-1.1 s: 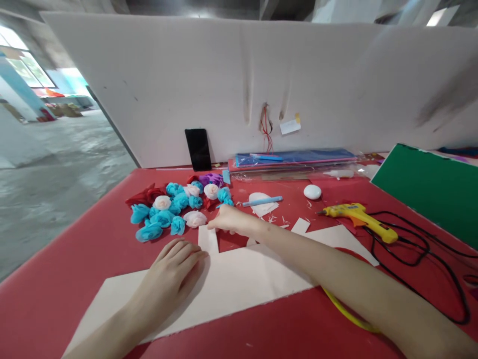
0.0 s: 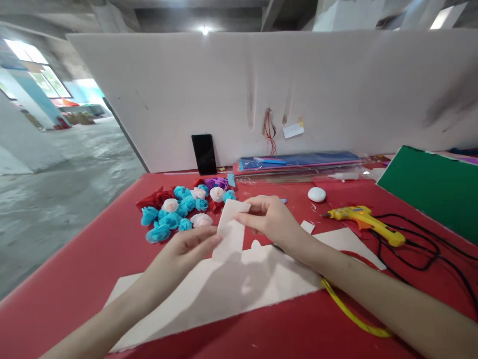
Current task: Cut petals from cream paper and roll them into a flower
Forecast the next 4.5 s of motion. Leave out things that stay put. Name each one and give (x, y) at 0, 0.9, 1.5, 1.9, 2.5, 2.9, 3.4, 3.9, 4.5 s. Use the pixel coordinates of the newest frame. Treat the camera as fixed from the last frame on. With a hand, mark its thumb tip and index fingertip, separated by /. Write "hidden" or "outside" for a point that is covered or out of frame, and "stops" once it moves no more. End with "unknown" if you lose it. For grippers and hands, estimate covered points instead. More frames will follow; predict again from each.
small folded cream paper piece: (230, 229) (276, 232) (270, 239) (263, 245) (260, 246) (261, 248) (261, 247) (266, 251) (268, 249)
left hand: (212, 231)/(218, 239) (250, 226)/(268, 244) (258, 242)/(265, 254) (255, 241)/(256, 255) (253, 236)/(250, 253) (256, 232)/(251, 235) (260, 240)/(247, 274) (263, 243)/(258, 274) (261, 241)/(251, 281)
right hand: (233, 216)/(239, 223) (282, 208)/(290, 226) (272, 228)/(264, 236) (273, 229)/(268, 238) (276, 236)/(269, 244) (274, 236)/(270, 244) (278, 234)/(277, 241) (275, 227)/(268, 244) (277, 228)/(270, 243)

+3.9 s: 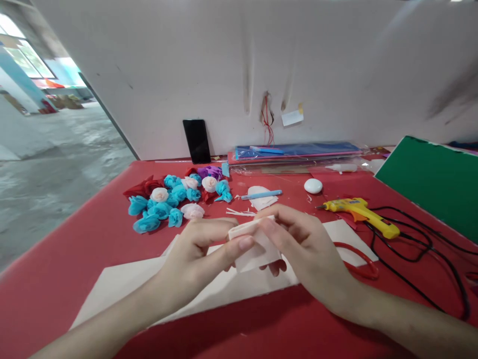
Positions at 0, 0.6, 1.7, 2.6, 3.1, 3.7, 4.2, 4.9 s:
small folded cream paper piece: (254, 244) (257, 242) (247, 223) (249, 167) (262, 186) (263, 190) (264, 192) (266, 196)
scissors with yellow and red handles: (329, 267) (329, 267) (320, 268) (304, 238) (297, 239) (297, 242) (294, 245) (298, 243)
left hand: (250, 237)/(243, 269) (247, 234)/(235, 276) (241, 224)/(220, 266) (249, 168)/(244, 191) (265, 186)/(267, 206) (269, 191)/(264, 211) (269, 192)/(260, 213) (271, 196)/(263, 216)
right hand: (262, 220)/(254, 238) (265, 220)/(258, 236) (344, 277)/(316, 261) (292, 267)/(278, 251) (290, 261)/(278, 255) (285, 245)/(276, 264) (285, 261)/(275, 262) (284, 242)/(288, 271)

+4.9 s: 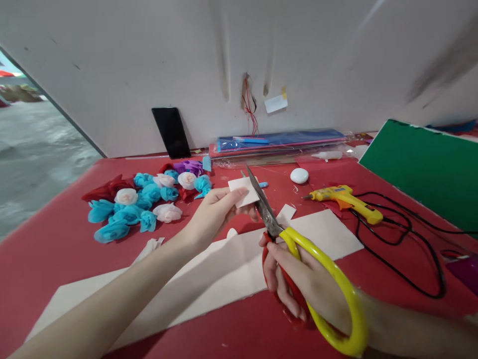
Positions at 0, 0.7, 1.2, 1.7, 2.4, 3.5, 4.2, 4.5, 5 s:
small folded cream paper piece: (243, 191) (252, 205) (271, 237) (204, 223) (204, 233) (190, 232) (167, 240) (195, 227) (254, 293)
scissors with yellow and red handles: (281, 241) (315, 204) (335, 214) (289, 268) (287, 285) (290, 288) (290, 284) (292, 255) (299, 230)
left hand: (249, 190)/(240, 215) (253, 204)/(244, 238) (284, 242)/(297, 273) (217, 219)/(221, 268) (220, 226)/(227, 280) (209, 219)/(207, 270) (187, 237)/(168, 299) (212, 233)/(199, 286) (269, 300)/(254, 346)
right hand: (266, 241)/(270, 274) (281, 215)/(279, 219) (282, 229)/(289, 242) (259, 283)/(255, 269) (254, 299)/(253, 289) (260, 308)/(258, 300) (261, 303)/(266, 301) (255, 282)/(254, 258) (262, 271)/(269, 271)

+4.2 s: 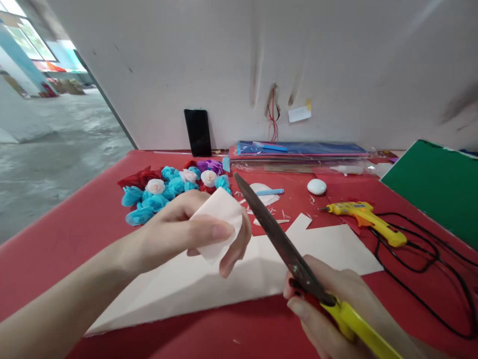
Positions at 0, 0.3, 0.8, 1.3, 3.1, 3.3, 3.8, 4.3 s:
small folded cream paper piece: (217, 227) (234, 221) (280, 291) (304, 310) (234, 214) (236, 212) (241, 218) (239, 218)
scissors with yellow and red handles: (314, 289) (319, 260) (326, 238) (369, 239) (303, 271) (303, 281) stops
left hand: (234, 227)/(218, 278) (250, 228)/(238, 274) (294, 300)/(279, 341) (306, 293)/(304, 340) (249, 217)/(259, 256) (253, 213)/(259, 250) (255, 223)/(261, 259) (253, 219)/(258, 255)
right hand: (284, 302)/(289, 301) (283, 280)/(278, 259) (289, 272)/(294, 273) (304, 265)/(309, 246) (279, 290)/(277, 279) (278, 304)/(276, 285) (279, 301)/(277, 287) (280, 301)/(279, 293)

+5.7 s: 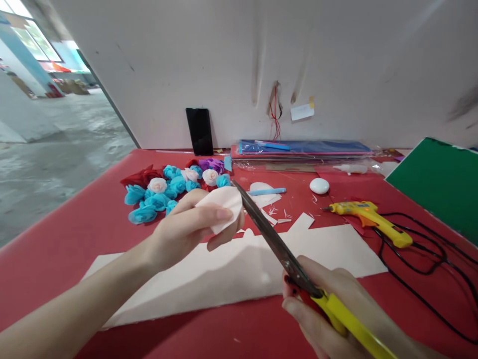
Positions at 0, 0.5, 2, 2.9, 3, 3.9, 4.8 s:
small folded cream paper piece: (221, 208) (229, 200) (238, 223) (239, 223) (247, 224) (288, 279) (271, 241)
scissors with yellow and red handles: (306, 284) (293, 253) (291, 267) (296, 248) (302, 238) (322, 230) (335, 228)
left hand: (234, 212)/(204, 242) (235, 205)/(219, 218) (241, 233)/(219, 238) (245, 229)/(223, 243) (255, 227)/(236, 250) (286, 263)/(266, 289) (274, 239)/(268, 273)
right hand: (279, 302)/(283, 301) (275, 261)/(279, 278) (274, 275)/(280, 286) (280, 257)/(280, 269) (285, 246)/(280, 257) (292, 251)/(302, 265) (300, 246)/(301, 265)

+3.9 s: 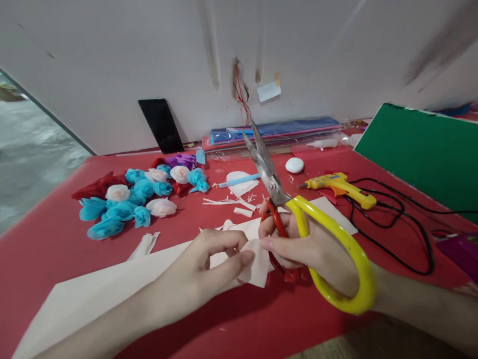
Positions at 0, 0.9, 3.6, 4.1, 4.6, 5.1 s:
small folded cream paper piece: (255, 262) (233, 228) (185, 193) (201, 203) (193, 194) (244, 242)
scissors with yellow and red handles: (285, 207) (294, 203) (266, 266) (263, 268) (294, 238) (277, 211)
left hand: (252, 247)/(234, 278) (235, 227)/(234, 261) (190, 196)/(193, 226) (202, 204)/(202, 239) (201, 198)/(196, 230) (250, 242)/(241, 281)
right hand: (257, 234)/(268, 246) (261, 227)/(265, 246) (249, 287)/(230, 294) (243, 291)/(239, 302) (257, 252)/(261, 262) (250, 243)/(268, 245)

